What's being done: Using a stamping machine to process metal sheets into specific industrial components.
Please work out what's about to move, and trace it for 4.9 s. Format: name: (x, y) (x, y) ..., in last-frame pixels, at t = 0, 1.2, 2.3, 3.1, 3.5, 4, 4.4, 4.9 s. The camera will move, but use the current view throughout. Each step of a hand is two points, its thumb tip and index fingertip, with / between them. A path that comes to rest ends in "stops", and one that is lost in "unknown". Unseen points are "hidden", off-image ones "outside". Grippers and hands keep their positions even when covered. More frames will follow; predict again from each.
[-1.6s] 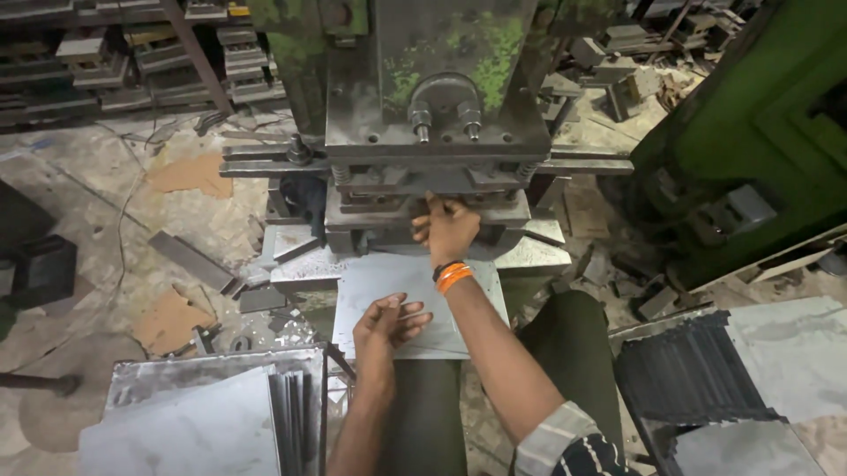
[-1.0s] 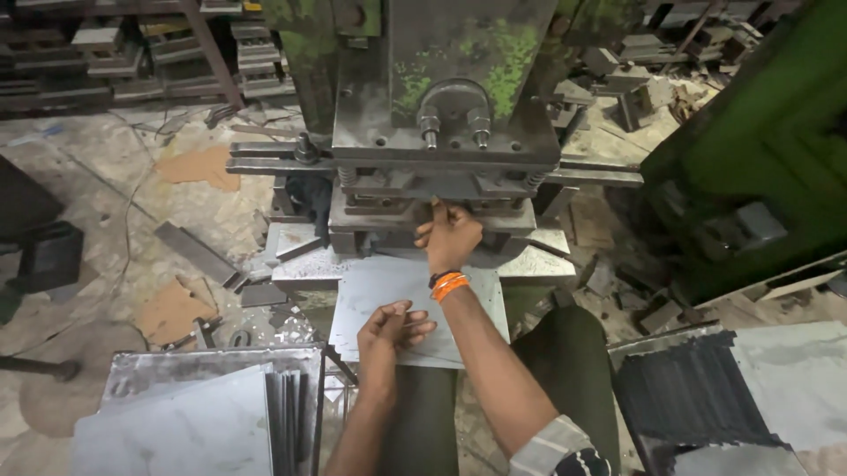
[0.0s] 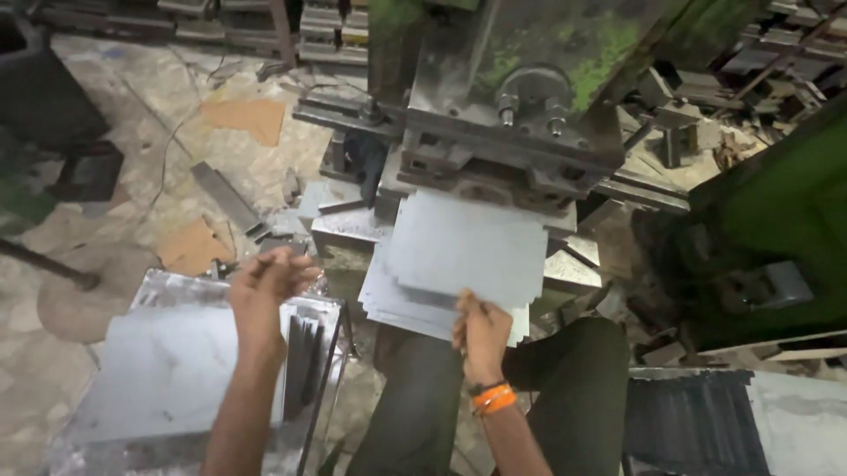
gray metal sheet: (468, 249) (498, 267) (498, 267) (498, 267) (498, 267) (498, 267) (498, 267) hidden
gray metal sheet: (179, 374) (409, 256) (490, 182) (505, 176) (502, 174) (499, 183) (488, 204) (451, 281)
left hand: (281, 257)/(285, 252) (350, 274)/(353, 260) (414, 249)/(428, 250) (451, 290)/(459, 288) (449, 293)/(457, 289) (448, 288)/(457, 289) (408, 266)/(414, 265) (377, 287)/(379, 272)
right hand: (468, 294)/(459, 311) (480, 309)/(472, 308) (478, 192)/(470, 192) (488, 192)/(482, 201) (493, 191)/(478, 204) (488, 197)/(481, 202) (489, 232)/(482, 241) (453, 309)/(444, 337)

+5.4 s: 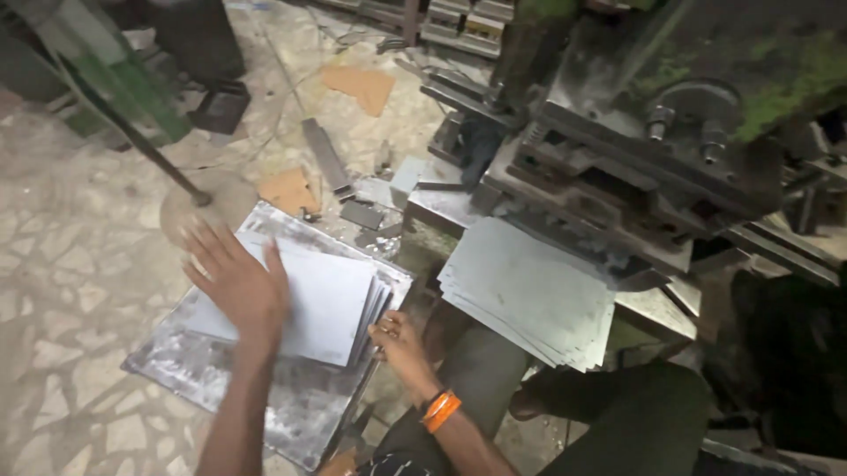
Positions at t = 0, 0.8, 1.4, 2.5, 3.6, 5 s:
gray metal sheet: (291, 301) (546, 258) (605, 202) (631, 200) (629, 204) (606, 286)
left hand: (272, 243)/(213, 222) (474, 260)/(474, 253) (509, 254)/(520, 255) (534, 286)/(543, 285) (528, 284)/(532, 273) (535, 231)/(519, 231)
right hand: (374, 330)/(385, 314) (554, 341)/(552, 318) (588, 205)/(581, 211) (596, 211)/(584, 221) (592, 214)/(580, 223) (572, 239)/(582, 255)

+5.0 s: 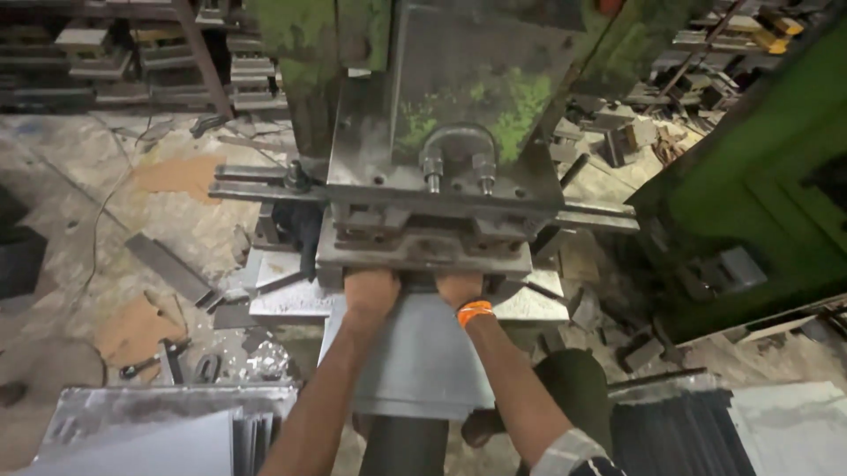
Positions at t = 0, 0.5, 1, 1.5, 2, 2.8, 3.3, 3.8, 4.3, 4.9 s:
left hand: (397, 273)/(384, 279) (400, 253)/(386, 259) (349, 277)/(337, 284) (362, 300)/(348, 306) (415, 299)/(398, 305) (401, 287)/(393, 285) (416, 284)/(407, 287) (411, 293)/(394, 278) (396, 300)/(388, 283) (359, 337)/(359, 330)
right hand: (433, 267)/(449, 276) (439, 244)/(455, 253) (479, 264)/(492, 271) (501, 299)/(512, 305) (458, 300)/(470, 306) (446, 286)/(456, 289) (433, 286)/(439, 289) (427, 287)/(440, 280) (404, 289)/(410, 283) (373, 352)/(372, 351)

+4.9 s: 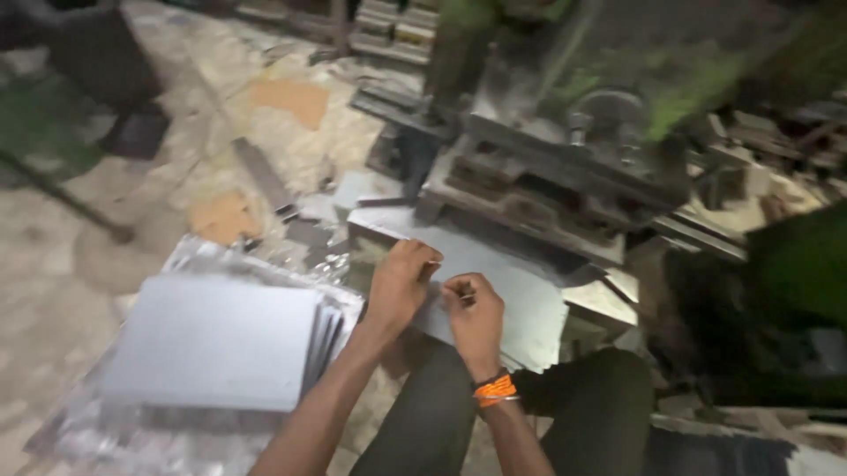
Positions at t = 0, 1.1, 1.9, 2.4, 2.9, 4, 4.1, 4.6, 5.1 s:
gray metal sheet: (212, 344) (425, 262) (530, 192) (541, 190) (543, 193) (535, 198) (531, 202) (478, 280) (482, 291)
gray metal sheet: hidden (211, 325) (211, 325) (211, 325) (211, 325) (211, 325) (211, 325) (211, 325) (245, 336)
left hand: (437, 270)/(440, 263) (359, 282)/(360, 253) (461, 254)/(470, 252) (491, 278)/(498, 279) (492, 282)/(499, 280) (475, 271)/(484, 269) (474, 275)/(484, 273) (318, 221)/(319, 216) (302, 295)/(255, 265)
right hand: (446, 288)/(446, 286) (509, 322)/(490, 296) (522, 206)/(508, 199) (533, 195)/(520, 206) (529, 206)/(522, 215) (525, 209)/(517, 214) (528, 207)/(520, 206) (488, 321)/(472, 349) (316, 373)/(311, 361)

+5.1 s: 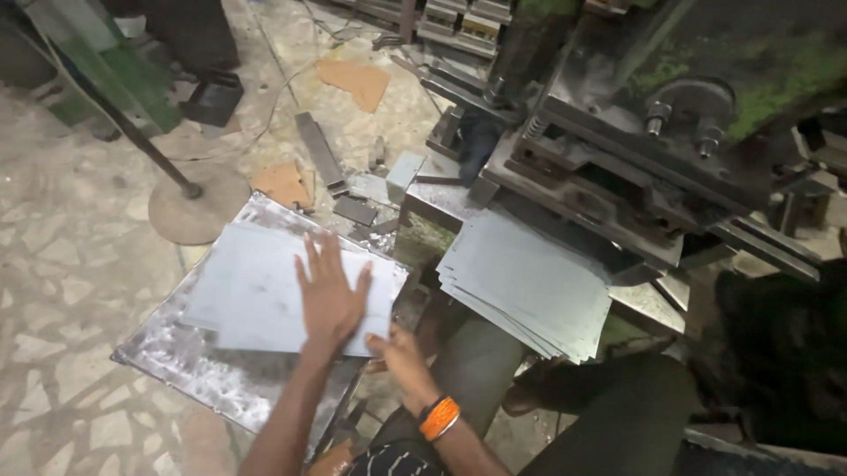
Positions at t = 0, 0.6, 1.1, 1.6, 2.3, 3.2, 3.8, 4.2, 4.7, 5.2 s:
gray metal sheet: (307, 299) (394, 285) (345, 267) (352, 266) (435, 266) (608, 206) (615, 201) (631, 197) (649, 195) (663, 191)
left hand: (368, 266)/(329, 232) (339, 272)/(333, 263) (280, 271)/(262, 259) (285, 268)/(286, 251) (362, 259)/(356, 248) (514, 250)/(528, 260) (539, 293)/(546, 299) stops
right hand: (371, 341)/(366, 330) (461, 330)/(453, 313) (480, 250)/(496, 221) (468, 264)/(500, 228) (531, 255)/(530, 236) (589, 212)/(575, 216) (591, 220)/(588, 216) (594, 210)/(583, 217) stops

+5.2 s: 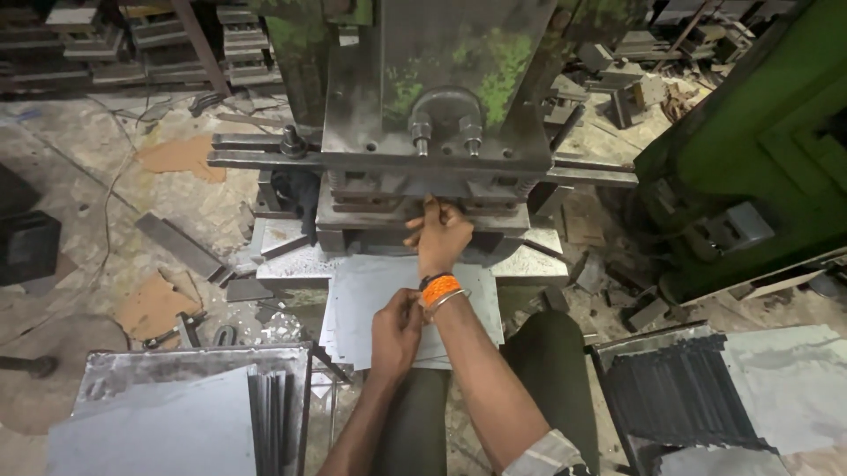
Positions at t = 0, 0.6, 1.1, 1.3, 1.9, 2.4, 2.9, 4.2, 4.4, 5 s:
gray metal sheet: (435, 186) (434, 184) (411, 301) (411, 298) (385, 302) stops
gray metal sheet: (159, 428) (159, 428) (159, 428) (159, 428) (201, 440) (397, 306) (437, 196) stops
left hand: (417, 307)/(426, 300) (402, 303)/(414, 302) (122, 305)/(126, 297) (39, 337)/(24, 326) (223, 369)/(140, 355) (333, 330)/(328, 298) (377, 292)/(390, 287) (422, 318)/(429, 310) (421, 322)/(429, 311) (407, 318)/(413, 310)
right hand: (429, 204)/(423, 212) (434, 203)/(430, 204) (437, 338)/(436, 369) (406, 344)/(406, 368) (309, 426)/(296, 411) (434, 354)/(432, 352) (423, 207)/(422, 204) (431, 205)/(424, 219) (432, 207)/(429, 220) (438, 200)/(432, 200)

